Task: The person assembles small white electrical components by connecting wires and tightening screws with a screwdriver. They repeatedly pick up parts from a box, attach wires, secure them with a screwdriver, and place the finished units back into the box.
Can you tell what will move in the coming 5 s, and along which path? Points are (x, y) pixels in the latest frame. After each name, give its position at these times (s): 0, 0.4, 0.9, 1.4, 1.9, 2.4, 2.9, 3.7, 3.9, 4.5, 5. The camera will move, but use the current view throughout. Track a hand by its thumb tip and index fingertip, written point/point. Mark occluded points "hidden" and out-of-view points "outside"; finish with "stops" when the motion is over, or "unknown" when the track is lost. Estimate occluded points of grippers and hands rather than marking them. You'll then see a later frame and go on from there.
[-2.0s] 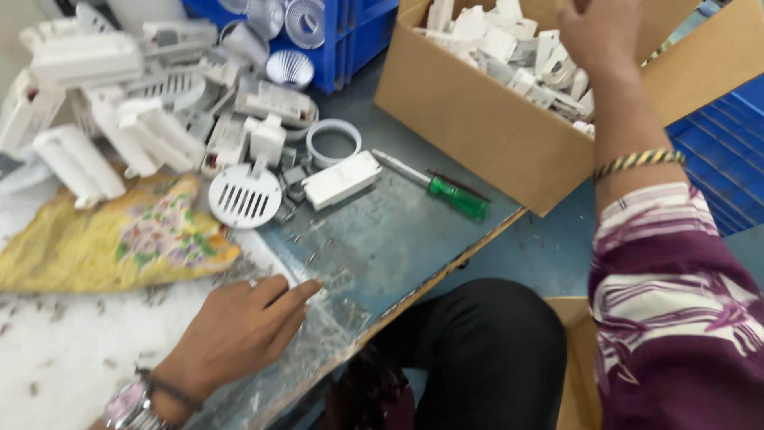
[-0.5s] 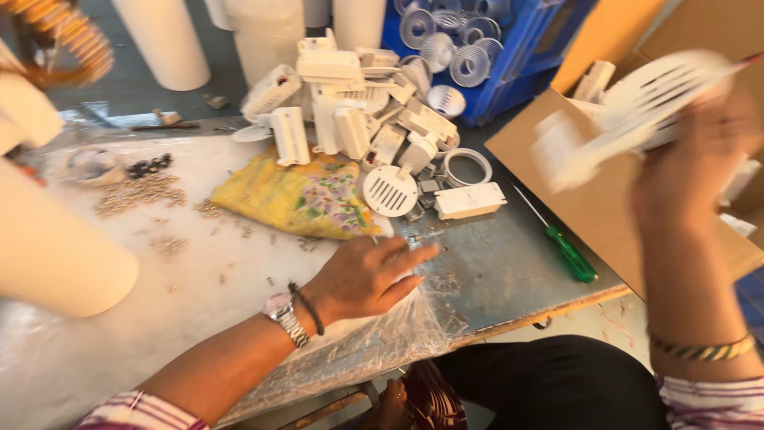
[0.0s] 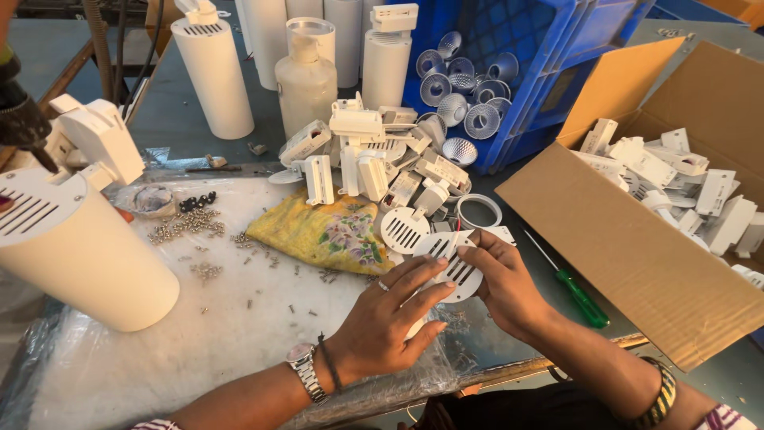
white vented round cap with track adapter and wires: (448, 269) (452, 263) (409, 336) (397, 349) (409, 320) (373, 358) (394, 349) (402, 337) (395, 340) (360, 346) (385, 342)
left hand: (443, 329)/(452, 283) (424, 296)/(434, 258) (394, 364)/(389, 329) (386, 358)/(396, 333) (401, 307)/(414, 295) (417, 303)/(415, 303) (422, 323)/(417, 319) (429, 394)/(421, 315) (410, 349)/(394, 312) (372, 311)/(349, 312) (379, 299)/(383, 291)
right hand: (465, 248)/(457, 250) (476, 256)/(468, 231) (434, 303)/(416, 275) (442, 325)/(430, 312) (438, 297)/(434, 282) (441, 306)/(438, 293) (439, 317)/(433, 299) (434, 302)/(440, 300) (429, 300)/(428, 303) (397, 303)/(402, 297) (401, 296)/(406, 291)

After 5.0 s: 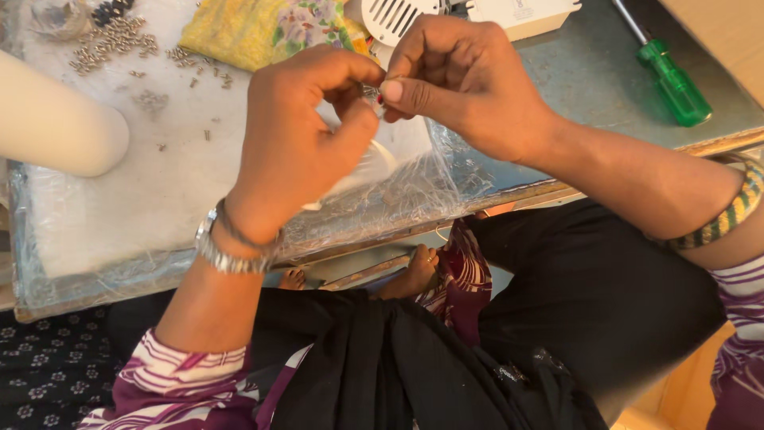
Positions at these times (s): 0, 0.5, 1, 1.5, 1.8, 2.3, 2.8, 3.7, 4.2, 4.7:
white vented round cap with track adapter and wires: (372, 158) (387, 175) (397, 175) (401, 192) (403, 192) (364, 169) (386, 168) (370, 177) (398, 178) (402, 176)
left hand: (358, 103)/(363, 92) (409, 138)/(402, 138) (417, 139)/(414, 139) (431, 169)/(433, 162) (433, 176)/(436, 165) (405, 159)/(409, 158) (416, 155)/(419, 145) (434, 140)/(417, 139) (400, 138)/(385, 149) (419, 134)/(408, 145)
right hand: (386, 95)/(395, 89) (421, 120)/(423, 115) (445, 118)/(435, 106) (436, 131)/(431, 129) (440, 133)/(439, 134) (455, 151)/(434, 140) (461, 148)/(453, 137) (450, 141)/(456, 137) (450, 151)/(460, 149) (520, 38)/outside

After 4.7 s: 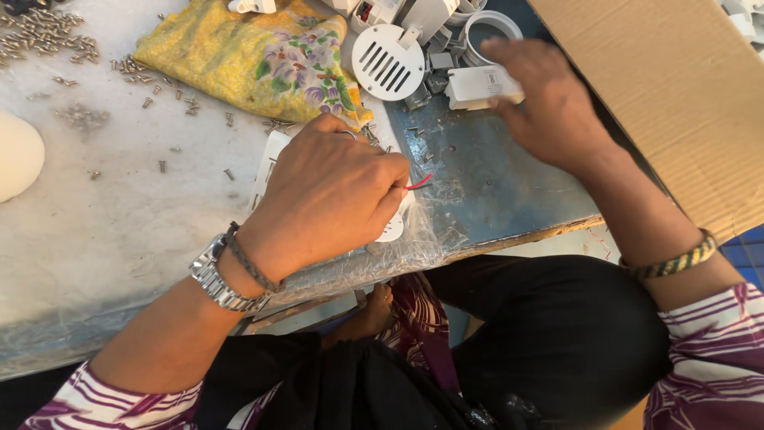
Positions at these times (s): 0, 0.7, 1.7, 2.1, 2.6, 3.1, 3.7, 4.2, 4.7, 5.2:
white vented round cap with track adapter and wires: (382, 225) (284, 198) (285, 207) (282, 207) (284, 208) (285, 210) (283, 205) (289, 202) (297, 205) (303, 202)
white rectangular LED driver: (486, 87) (470, 177) (445, 224) (445, 224) (444, 223) (449, 222) stops
green-handled screwdriver: (585, 137) (585, 137) (585, 137) (585, 137) (585, 137) (585, 137) (585, 137) (585, 137) (571, 116) (560, 99)
left hand: (402, 186)/(388, 194) (405, 194)/(394, 195) (409, 235)/(395, 233) (405, 237)/(386, 237) (404, 245)/(391, 239) (406, 252)/(393, 243) (396, 241)/(400, 235) (394, 238)/(398, 237) (396, 245)/(410, 236) (390, 241)/(406, 215)
right hand: (485, 106)/(481, 55) (474, 203)/(495, 186) (468, 239)/(454, 212) (467, 241)/(452, 213) (466, 242)/(449, 214) (473, 242)/(459, 208) (492, 193)/(485, 169) (510, 168)/(509, 144) (545, 139)/(544, 97) (570, 132)/(551, 88)

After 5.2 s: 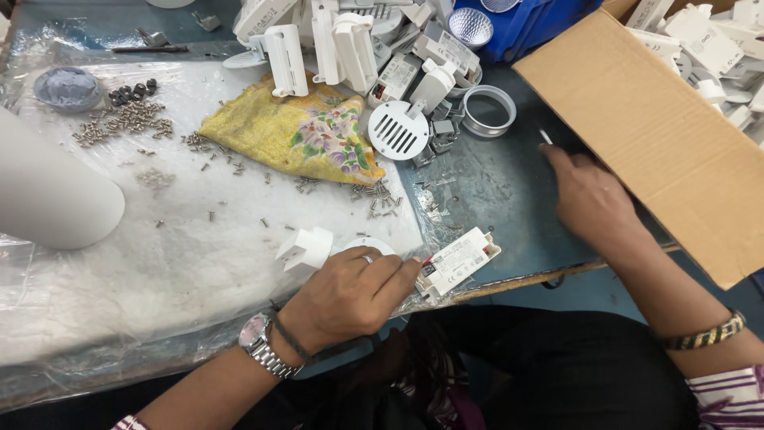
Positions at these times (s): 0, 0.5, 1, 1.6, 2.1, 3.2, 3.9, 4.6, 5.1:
white vented round cap with track adapter and wires: (325, 248) (323, 250) (334, 256) (339, 240) (357, 222) (356, 218) (360, 228) stops
white rectangular LED driver: (457, 263) (457, 263) (444, 277) (464, 262) stops
green-handled screwdriver: (559, 155) (512, 157) (482, 238) (477, 199) (523, 153) (599, 150) (552, 226) (505, 242) (506, 244)
left hand: (402, 284)/(416, 260) (390, 295)/(402, 272) (396, 299)/(410, 278) (407, 290)/(406, 277) (415, 291)/(409, 281) (407, 282)/(411, 272) (412, 284)/(423, 272) stops
right hand: (571, 184)/(549, 146) (537, 187)/(510, 146) (443, 281)/(443, 273) (472, 232)/(452, 201) (500, 161)/(496, 141) (601, 146)/(624, 109) (546, 233)/(621, 153) (499, 251)/(558, 187) (498, 252)/(561, 200)

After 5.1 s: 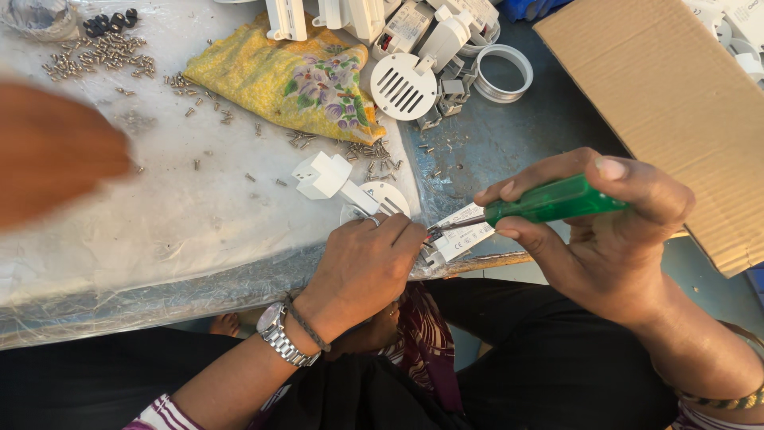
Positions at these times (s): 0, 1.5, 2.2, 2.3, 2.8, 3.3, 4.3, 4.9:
white vented round cap with track adapter and wires: (352, 192) (348, 169) (355, 180) (358, 178) (366, 190) (378, 190) (382, 196) (386, 199)
green-handled screwdriver: (513, 210) (534, 186) (528, 197) (533, 196) (532, 197) (533, 195) (553, 188) (543, 198)
left hand: (411, 248)/(415, 240) (413, 232)/(411, 222) (412, 240)/(409, 235) (414, 242)/(408, 236) (429, 251)/(426, 241) (423, 255)/(427, 250) (425, 255)/(434, 244) (433, 262)/(438, 249)
right hand: (501, 221)/(580, 162) (511, 195)/(558, 166) (497, 203)/(573, 155) (503, 202)/(579, 154) (507, 203)/(578, 154) (509, 205)/(579, 152) (534, 193)/(610, 142) (524, 207)/(604, 160)

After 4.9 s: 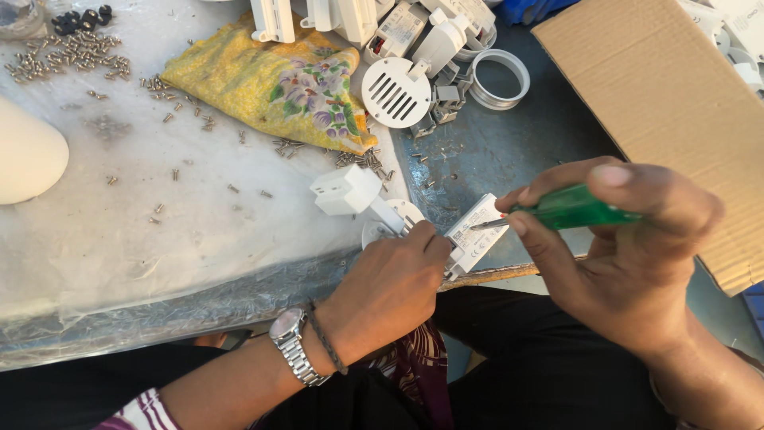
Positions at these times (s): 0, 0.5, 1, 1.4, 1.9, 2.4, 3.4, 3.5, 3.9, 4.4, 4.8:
white vented round cap with track adapter and wires: (377, 208) (378, 212) (369, 199) (370, 194) (376, 213) (378, 210) (379, 209) (378, 209) (376, 201) (375, 175) (374, 172)
green-handled screwdriver: (543, 214) (543, 207) (568, 185) (600, 199) (570, 246) (565, 243) (551, 239) (549, 237) (628, 156) (505, 166) (505, 166)
left hand: (427, 274)/(431, 260) (423, 273)/(432, 261) (417, 260)/(427, 245) (414, 263)/(418, 254) (424, 280)/(423, 268) (429, 273)/(425, 267) (431, 272)/(427, 262) (430, 273)/(426, 263) (422, 268)/(426, 260) (428, 251)/(436, 231) (414, 265)/(430, 228)
right hand: (522, 221)/(611, 177) (531, 215)/(614, 168) (543, 192)/(605, 146) (611, 227)/(669, 193) (622, 267)/(607, 242) (597, 246)/(598, 221) (566, 236)/(581, 224) (563, 234)/(580, 217) (589, 181)/(596, 152) (502, 134)/(495, 111) (451, 101)/(452, 86)

